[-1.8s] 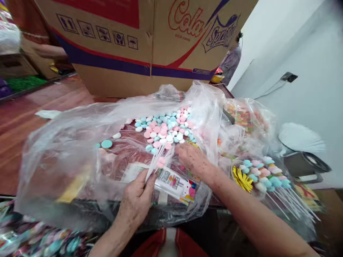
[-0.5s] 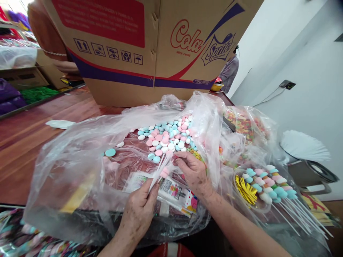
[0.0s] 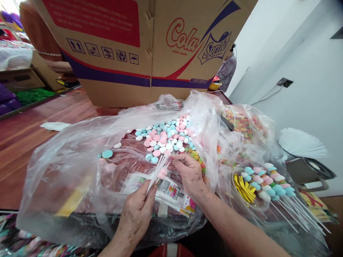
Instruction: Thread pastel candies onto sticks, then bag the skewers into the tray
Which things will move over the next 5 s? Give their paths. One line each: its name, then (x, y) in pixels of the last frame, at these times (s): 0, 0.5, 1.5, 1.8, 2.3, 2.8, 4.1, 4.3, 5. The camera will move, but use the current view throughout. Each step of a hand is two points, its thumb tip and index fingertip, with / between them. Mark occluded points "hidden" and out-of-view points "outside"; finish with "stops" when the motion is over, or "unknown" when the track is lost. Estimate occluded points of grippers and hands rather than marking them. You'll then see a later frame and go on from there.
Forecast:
bunch of white sticks: (156, 173) (155, 174) (148, 171) (148, 171) (148, 172) (156, 173) (155, 171) (155, 171) (150, 171)
pink and white candy skewer: (163, 173) (162, 175) (155, 172) (155, 171) (156, 172) (161, 174) (161, 173) (161, 174) (158, 173)
pink round candy: (168, 156) (164, 172) (157, 170) (156, 170) (156, 170) (162, 172) (162, 171) (162, 172) (159, 171)
white round candy: hidden hidden hidden (171, 148) (167, 156) (174, 153) (171, 159) (170, 161) (165, 162)
left hand: (155, 188)/(158, 184) (155, 187)/(158, 189) (151, 185)/(153, 189) (151, 185)/(152, 191) (151, 185)/(153, 191) (155, 187)/(159, 187) stops
right hand: (174, 161)/(171, 159) (173, 164)/(167, 161) (173, 148)/(170, 146) (172, 148)/(171, 149) (167, 160)/(166, 156) (172, 155)/(174, 152) (173, 160)/(169, 156) (172, 162)/(167, 159) (176, 158)/(168, 150)

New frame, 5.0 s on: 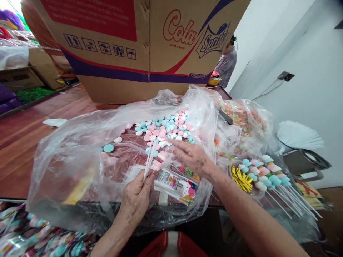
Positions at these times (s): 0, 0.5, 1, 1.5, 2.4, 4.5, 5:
right hand: (175, 150)/(167, 143) (191, 157)/(188, 161) (192, 155)/(188, 157) (188, 161)/(186, 164) (182, 151)/(181, 155) (215, 133)/(208, 133) (192, 151)/(188, 150)

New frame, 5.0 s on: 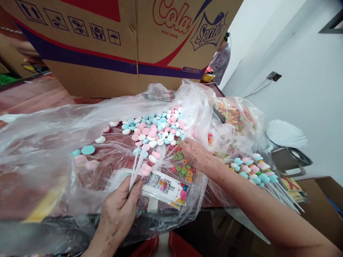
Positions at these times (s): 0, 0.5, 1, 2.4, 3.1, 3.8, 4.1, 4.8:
bunch of white sticks: (136, 170) (136, 171) (136, 171) (138, 169) (140, 169) (143, 168) (143, 169) (139, 169)
yellow ring candy: hidden hidden hidden (170, 148) (167, 144) (161, 154) (159, 154) (156, 154)
left hand: (142, 182)/(143, 188) (142, 183)/(143, 190) (142, 183)/(145, 185) (141, 184)/(145, 185) (142, 184)/(146, 183) (143, 183)/(148, 183) (142, 184)/(147, 180) (140, 184)/(145, 180)
right hand: (185, 151)/(181, 150) (190, 154)/(188, 156) (185, 152)/(186, 157) (173, 146)/(172, 150) (168, 148)/(165, 145) (166, 156)/(158, 155) (162, 162)/(153, 160) (170, 138)/(168, 139)

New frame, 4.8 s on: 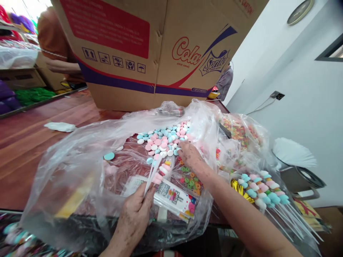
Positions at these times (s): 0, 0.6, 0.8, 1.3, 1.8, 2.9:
white round candy: hidden hidden (183, 150) (182, 150) (176, 155) (173, 157)
right hand: (180, 149)/(178, 150) (185, 154)/(181, 154) (184, 155)/(181, 155) (185, 157)/(180, 156) (177, 155)/(177, 152) (174, 158)/(173, 154)

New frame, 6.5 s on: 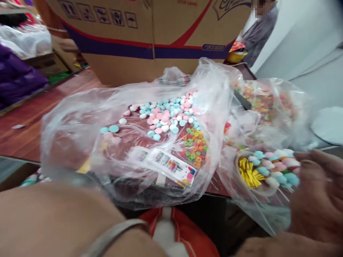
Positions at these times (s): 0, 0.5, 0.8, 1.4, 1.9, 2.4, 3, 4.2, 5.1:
bunch of white sticks: hidden hidden (163, 147) (169, 149) (158, 148) (143, 143) (140, 142) (141, 143) (154, 147)

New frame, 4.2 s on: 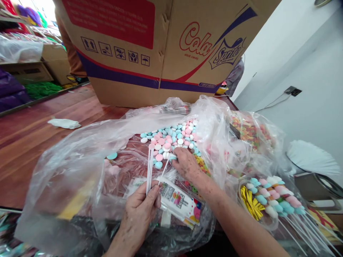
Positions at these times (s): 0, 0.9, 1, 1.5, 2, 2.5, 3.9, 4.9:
bunch of white sticks: (150, 172) (161, 176) (160, 175) (160, 177) (158, 175) (156, 175) (158, 175) (166, 179)
blue and white round candy: (173, 157) (182, 156) (182, 156) (181, 158) (177, 161) (166, 178) (167, 177) (172, 181)
left hand: (161, 185)/(161, 184) (164, 188)/(166, 191) (164, 187)/(166, 191) (164, 188)/(166, 189) (164, 187)/(165, 190) (165, 186)/(163, 196) (163, 187)/(163, 197) (168, 191)/(170, 195)
right hand: (175, 161)/(172, 157) (181, 161)/(181, 154) (184, 159)/(181, 154) (183, 160)/(180, 153) (180, 164)/(174, 156) (173, 174)/(165, 166) (188, 162)/(186, 165) (188, 163)/(186, 160)

